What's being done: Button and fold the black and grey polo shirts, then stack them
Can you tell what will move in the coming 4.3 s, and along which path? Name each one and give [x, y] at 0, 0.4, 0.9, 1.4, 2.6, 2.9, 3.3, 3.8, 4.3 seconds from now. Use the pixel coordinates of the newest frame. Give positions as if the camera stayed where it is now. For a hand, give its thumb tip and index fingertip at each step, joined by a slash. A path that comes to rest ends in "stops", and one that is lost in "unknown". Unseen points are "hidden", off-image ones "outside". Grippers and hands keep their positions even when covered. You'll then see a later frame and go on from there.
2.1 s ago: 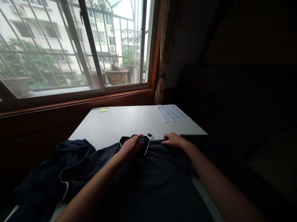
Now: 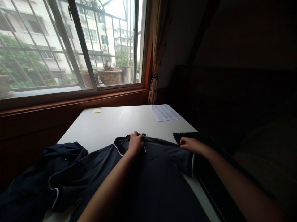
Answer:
grey polo shirt with white trim: [133, 183] [133, 183] [134, 184] [134, 184] [135, 186] [136, 187] [135, 190] stops
left hand: [143, 140]/[146, 137] [151, 150]/[154, 143] [158, 147]/[157, 138] [164, 151]/[162, 140] [168, 149]/[164, 140] [160, 145]/[163, 139] [135, 144]/[140, 139] [99, 149]/[98, 150] [103, 149]/[106, 149]
right hand: [181, 146]/[181, 146] [183, 147]/[183, 146] [184, 142]/[181, 140] [185, 154]/[180, 146] [188, 153]/[185, 140] [189, 155]/[183, 143] [156, 148]/[154, 141] [144, 148]/[143, 140] [144, 147]/[142, 139]

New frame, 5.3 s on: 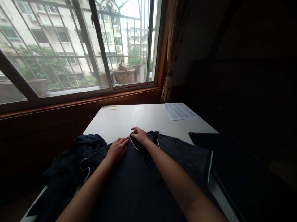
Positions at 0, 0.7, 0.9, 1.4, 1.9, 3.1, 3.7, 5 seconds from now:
left hand: [125, 146]/[130, 140] [111, 142]/[113, 136] [97, 148]/[96, 140] [86, 165]/[81, 154] [91, 169]/[93, 159] [138, 148]/[140, 139] [138, 147]/[140, 139] unknown
right hand: [133, 135]/[131, 130] [120, 152]/[120, 143] [120, 152]/[121, 142] [109, 167]/[111, 152] [132, 153]/[129, 144] [148, 150]/[146, 141] [153, 145]/[152, 138] [149, 157]/[144, 157]

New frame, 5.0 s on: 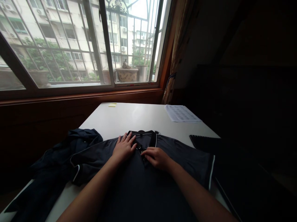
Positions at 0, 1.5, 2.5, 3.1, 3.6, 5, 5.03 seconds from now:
right hand: [147, 156]/[141, 156] [148, 159]/[147, 149] [150, 156]/[148, 148] [148, 161]/[146, 160] [145, 164]/[148, 162] [148, 156]/[149, 161] [148, 155]/[149, 161]

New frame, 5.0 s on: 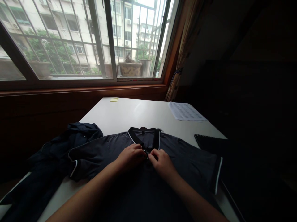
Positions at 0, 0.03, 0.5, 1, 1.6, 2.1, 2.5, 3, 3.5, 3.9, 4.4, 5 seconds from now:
right hand: [150, 154]/[150, 159] [150, 153]/[150, 159] [149, 157]/[150, 160] [152, 161]/[152, 161] [152, 159]/[152, 160] [152, 157]/[152, 158] [151, 157]/[150, 157] [150, 159]/[148, 157] stops

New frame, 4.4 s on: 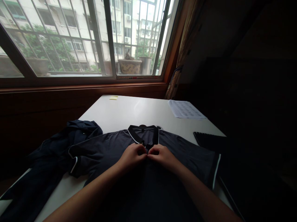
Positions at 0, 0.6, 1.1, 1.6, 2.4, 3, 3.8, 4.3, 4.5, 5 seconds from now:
left hand: [145, 155]/[147, 155] [144, 155]/[144, 156] [143, 155]/[144, 157] [143, 152]/[143, 151] [144, 158]/[147, 159] [145, 161]/[149, 159] [144, 159]/[149, 156] [144, 159]/[146, 161] [144, 160]/[147, 161] [141, 153]/[144, 154]
right hand: [148, 156]/[148, 156] [148, 155]/[148, 156] [148, 155]/[148, 156] [149, 152]/[149, 153] [154, 149]/[154, 150] [154, 149]/[154, 150] [154, 149]/[154, 150] [154, 149]/[154, 150] [154, 149]/[154, 150] [155, 148]/[154, 145]

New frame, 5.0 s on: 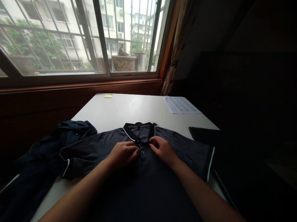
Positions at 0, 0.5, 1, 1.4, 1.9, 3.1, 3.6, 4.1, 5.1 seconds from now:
left hand: [137, 151]/[140, 151] [135, 150]/[142, 142] [138, 150]/[143, 141] [138, 148]/[142, 144] [139, 147]/[143, 144] [137, 146]/[138, 144] [139, 144]/[137, 144] [140, 144]/[137, 145] [141, 145]/[139, 144]
right hand: [151, 144]/[149, 142] [146, 147]/[143, 143] [150, 144]/[146, 143] [149, 144]/[145, 143] [146, 144]/[148, 141] [145, 145]/[142, 141] stops

